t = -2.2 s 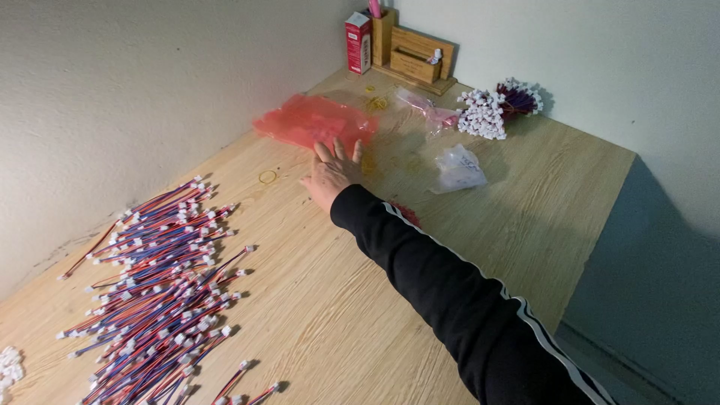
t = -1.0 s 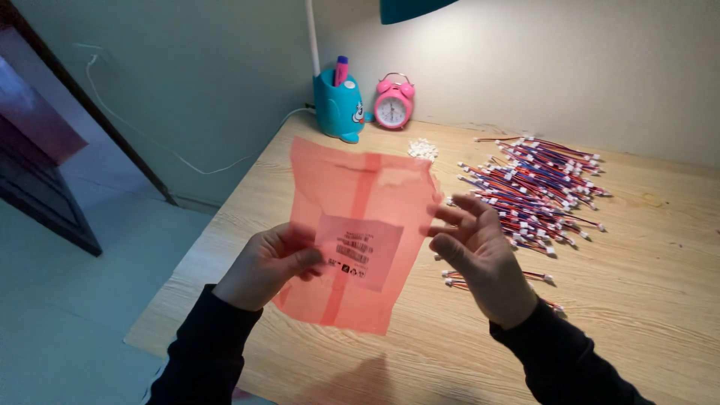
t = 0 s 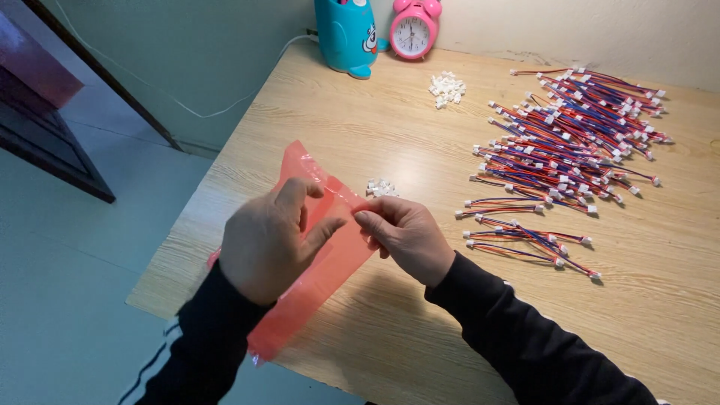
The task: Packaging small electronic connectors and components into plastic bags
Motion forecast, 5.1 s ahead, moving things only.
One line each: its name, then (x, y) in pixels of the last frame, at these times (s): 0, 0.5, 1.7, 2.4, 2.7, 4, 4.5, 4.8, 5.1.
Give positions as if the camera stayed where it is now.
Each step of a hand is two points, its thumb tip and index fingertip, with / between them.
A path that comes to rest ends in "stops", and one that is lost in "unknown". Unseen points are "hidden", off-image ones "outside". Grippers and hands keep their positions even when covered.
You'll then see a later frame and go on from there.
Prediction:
pink plastic bag with label: (309, 253) (282, 229) (287, 198) (292, 189) (293, 190) (281, 208) (267, 195) (272, 182) (290, 169)
bunch of small white connectors: (381, 189) (381, 189) (376, 195) (388, 205) (395, 210) (358, 188) (392, 220) (378, 209) hidden
left hand: (344, 226)/(319, 189) (351, 251)/(339, 229) (319, 232)/(332, 222) (344, 213)/(342, 208) (336, 216)/(339, 207) (337, 205)/(342, 184) (306, 193)/(310, 172) (301, 191)/(303, 168) (292, 182)/(293, 161)
right hand: (359, 216)/(357, 213) (358, 218)/(352, 229) (358, 205)/(367, 172) (370, 186)/(382, 189) (394, 160)/(398, 171) (380, 143)/(347, 153) (380, 126)/(366, 123) (372, 223)/(379, 195) (352, 217)/(353, 203)

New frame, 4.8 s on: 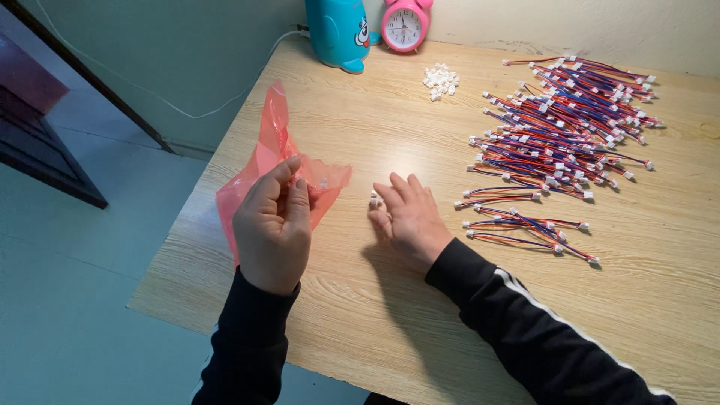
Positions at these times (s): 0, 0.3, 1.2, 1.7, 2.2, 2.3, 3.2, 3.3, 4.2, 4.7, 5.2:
pink plastic bag with label: (270, 174) (288, 161) (271, 198) (273, 198) (280, 193) (283, 184) stops
bunch of small white connectors: (376, 200) hidden hidden (372, 205) (395, 228) (395, 228) (386, 207) (386, 208) (390, 223) (393, 232) hidden
left hand: (300, 183)/(301, 160) (291, 173)/(291, 153) (322, 212)/(328, 196) (326, 206)/(334, 189) (329, 200)/(337, 180) (325, 197)/(332, 175) (316, 191)/(318, 172) (313, 192)/(315, 173) (312, 198)/(313, 179) (315, 199)/(317, 180) (317, 203)/(318, 186)
right hand: (370, 214)/(376, 186) (350, 210)/(351, 195) (370, 215)/(369, 215) (355, 191)/(353, 183) (331, 192)/(329, 194) (331, 181)/(328, 188) (381, 203)/(407, 175) (366, 202)/(393, 172) (350, 215)/(354, 193) (410, 285)/(402, 232) (384, 203)/(377, 199)

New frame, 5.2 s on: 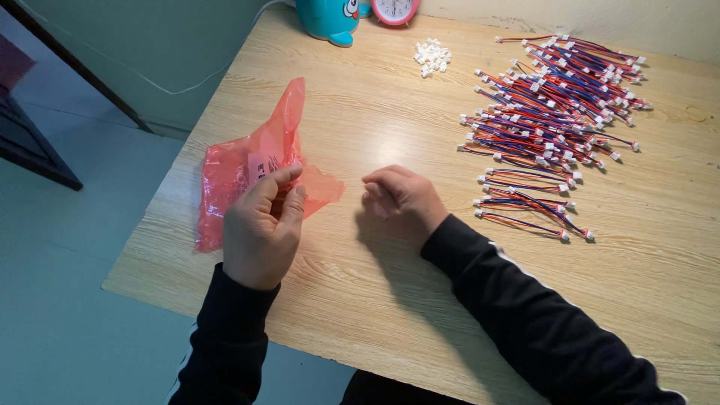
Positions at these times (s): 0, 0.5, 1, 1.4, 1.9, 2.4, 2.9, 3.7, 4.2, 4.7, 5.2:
pink plastic bag with label: (261, 166) (259, 172) (259, 180) (266, 181) (259, 187) (266, 169) (272, 176) (339, 153) (433, 108) (511, 100) (552, 91)
bunch of small white connectors: hidden hidden hidden hidden hidden hidden hidden hidden (504, 220) (547, 217) (586, 214)
left hand: (298, 186)/(299, 168) (306, 190)/(307, 170) (315, 199)/(320, 180) (325, 199)/(329, 174) (321, 192)/(330, 164) (311, 181)/(315, 155) (316, 187)/(320, 158) (346, 190)/(320, 131) (397, 189)/(379, 143) (458, 157)/(451, 150) (496, 187)/(493, 164)
right hand: (370, 187)/(363, 182) (379, 227)/(350, 207) (383, 215)/(386, 211) (368, 193)/(364, 180) (323, 188)/(318, 176) (384, 180)/(369, 172) (390, 209)/(387, 208) (360, 170)/(335, 171) (502, 129)/(481, 116) (606, 145)/(583, 122) (621, 168)/(580, 167)

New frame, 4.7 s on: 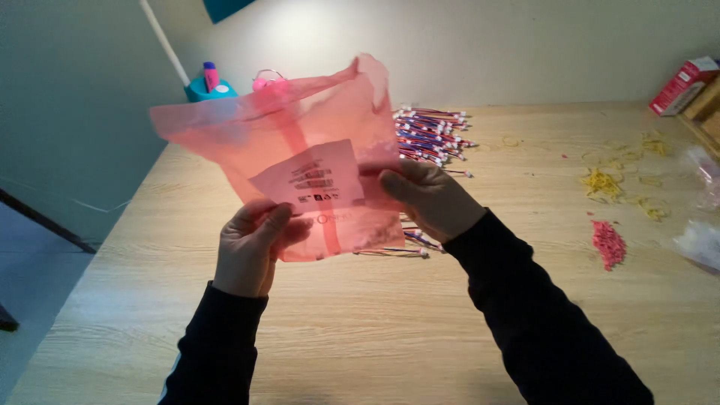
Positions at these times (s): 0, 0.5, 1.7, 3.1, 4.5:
pink plastic bag with label: (304, 163) (337, 152) (336, 164) (353, 275) (389, 203)
bunch of small white connectors: (358, 237) (391, 228) (387, 232) hidden hidden
left hand: (285, 208)/(279, 204) (317, 224)/(323, 208) (308, 234)/(311, 212) (320, 251)/(343, 253) (358, 251)/(363, 244)
right hand: (371, 179)/(361, 167) (397, 192)/(384, 197) (398, 195)/(385, 205) (411, 246)/(404, 232) (450, 234)/(444, 232)

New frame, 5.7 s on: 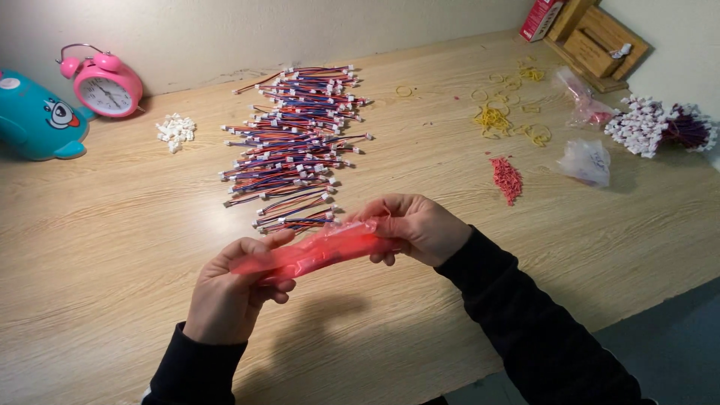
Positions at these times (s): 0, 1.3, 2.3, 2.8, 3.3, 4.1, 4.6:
pink plastic bag with label: (318, 250) (364, 226) (366, 196) (350, 230) (312, 217) (343, 243) (289, 236)
yellow rubber band: hidden (493, 125) (406, 137) (402, 160) (312, 223) (356, 231) (284, 222)
left hand: (275, 268)/(263, 261) (349, 231)/(357, 221) (354, 202)/(364, 194) (339, 239)/(342, 225) (305, 214)/(307, 204) (315, 239)/(321, 240) (282, 229)/(273, 206)
right hand: (369, 223)/(357, 223) (494, 128)/(493, 129) (404, 139)/(403, 146) (410, 145)/(402, 157) (342, 256)/(344, 266) (374, 218)/(335, 202) (307, 263)/(337, 203)

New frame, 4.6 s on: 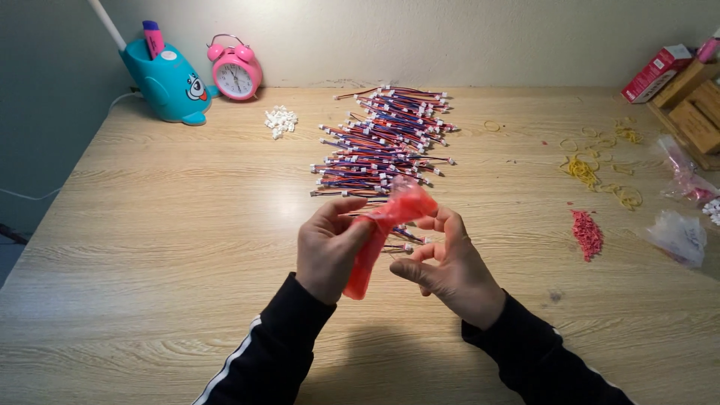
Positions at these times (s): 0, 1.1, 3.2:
pink plastic bag with label: (380, 234) (449, 252) hidden
left hand: (376, 226)/(372, 204) (407, 233)/(410, 237) outside
right hand: (392, 263)/(424, 215) (504, 261)/(485, 234) outside/(234, 363)

